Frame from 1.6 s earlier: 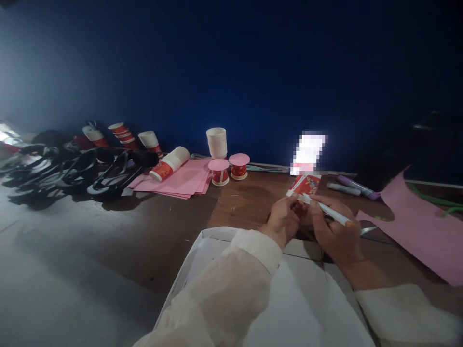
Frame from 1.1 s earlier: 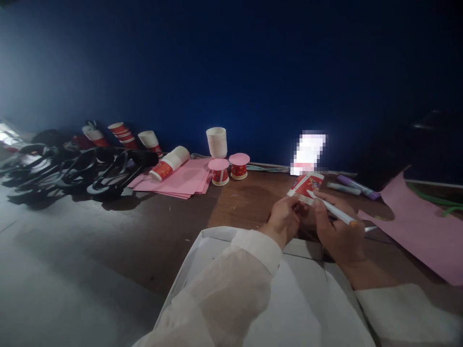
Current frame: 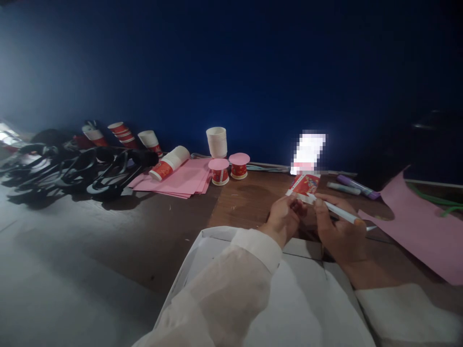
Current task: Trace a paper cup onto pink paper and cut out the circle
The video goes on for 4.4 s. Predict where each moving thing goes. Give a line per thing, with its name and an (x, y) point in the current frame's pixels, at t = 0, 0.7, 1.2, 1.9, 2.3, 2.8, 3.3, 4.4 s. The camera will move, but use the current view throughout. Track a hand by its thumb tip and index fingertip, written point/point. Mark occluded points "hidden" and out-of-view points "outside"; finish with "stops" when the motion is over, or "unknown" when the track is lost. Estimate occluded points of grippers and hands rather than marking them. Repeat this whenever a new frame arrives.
red and white paper cup: (305, 187) (306, 188) (306, 188) (305, 185) (304, 184) (307, 184) (313, 189) (281, 191)
white marker with orange end: (338, 210) (339, 209) (339, 210) (340, 207) (334, 207) (333, 206) (339, 206) (346, 204)
left hand: (295, 194)/(297, 195) (295, 194)/(297, 195) (296, 194)/(296, 195) (296, 193)/(296, 195) (294, 191)/(297, 192) (292, 194)/(296, 194) (305, 198)/(304, 199) (270, 199)/(266, 192)
right hand: (318, 201)/(313, 196) (322, 199)/(317, 193) (320, 200)/(315, 194) (325, 197)/(326, 190) (320, 197)/(321, 191) (320, 196)/(320, 194) (326, 195)/(325, 193) (333, 198)/(328, 192)

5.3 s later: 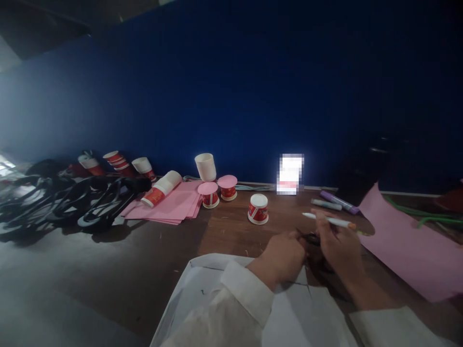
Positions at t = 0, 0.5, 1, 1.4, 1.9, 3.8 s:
white marker with orange end: (329, 220) (330, 223) (331, 223) (329, 224) (336, 224) (312, 209)
orange marker cap: hidden hidden hidden (294, 228) (285, 220) (291, 222)
left hand: (305, 255)/(307, 261) (299, 231)/(302, 231) (296, 231)/(300, 230) (295, 233)/(298, 230) (296, 224)/(289, 220) (291, 222)/(291, 219)

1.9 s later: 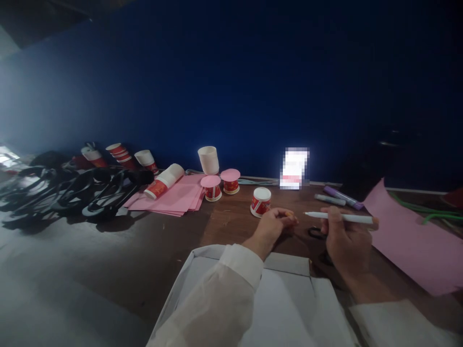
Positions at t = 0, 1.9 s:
white marker with orange end: (340, 218) (316, 202)
right hand: (332, 205)/(320, 211) (319, 204)/(309, 209)

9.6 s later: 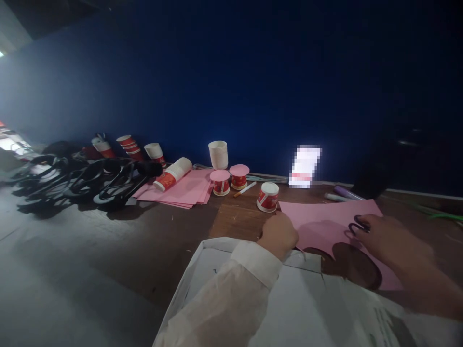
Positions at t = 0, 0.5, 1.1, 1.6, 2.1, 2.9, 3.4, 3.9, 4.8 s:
white marker with orange end: (247, 188) (247, 188) (247, 189) (253, 167) (282, 169) (326, 210) (326, 210) (325, 209) (339, 208)
orange marker cap: (237, 194) hidden hidden (248, 181) (269, 182) (302, 222) (304, 224) (305, 224) (294, 226)
pink paper sheet with cutouts: (336, 226) (369, 226) stops
left hand: (292, 230)/(285, 224) (241, 193)/(242, 193) (239, 198)/(238, 198) (246, 185)/(244, 185) (268, 187)/(267, 185) (304, 225)/(300, 225) (305, 225)/(297, 232) (302, 227)/(297, 231) (296, 226)/(288, 230)

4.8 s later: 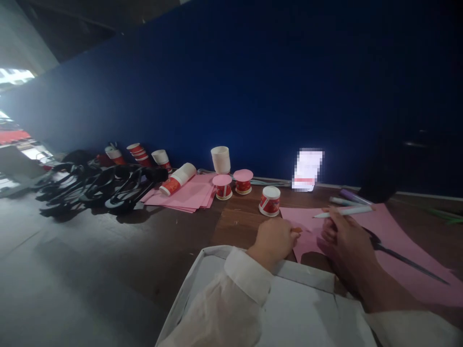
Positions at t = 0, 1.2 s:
white marker with orange end: (343, 212) (325, 231)
left hand: (299, 230)/(291, 235) (275, 205)/(265, 189)
right hand: (326, 204)/(322, 211) (311, 224)/(306, 216)

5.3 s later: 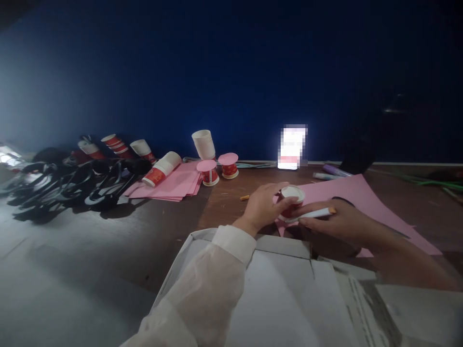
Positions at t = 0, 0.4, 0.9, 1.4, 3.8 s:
white marker with orange end: hidden (307, 219) (307, 218) (319, 215) (323, 193)

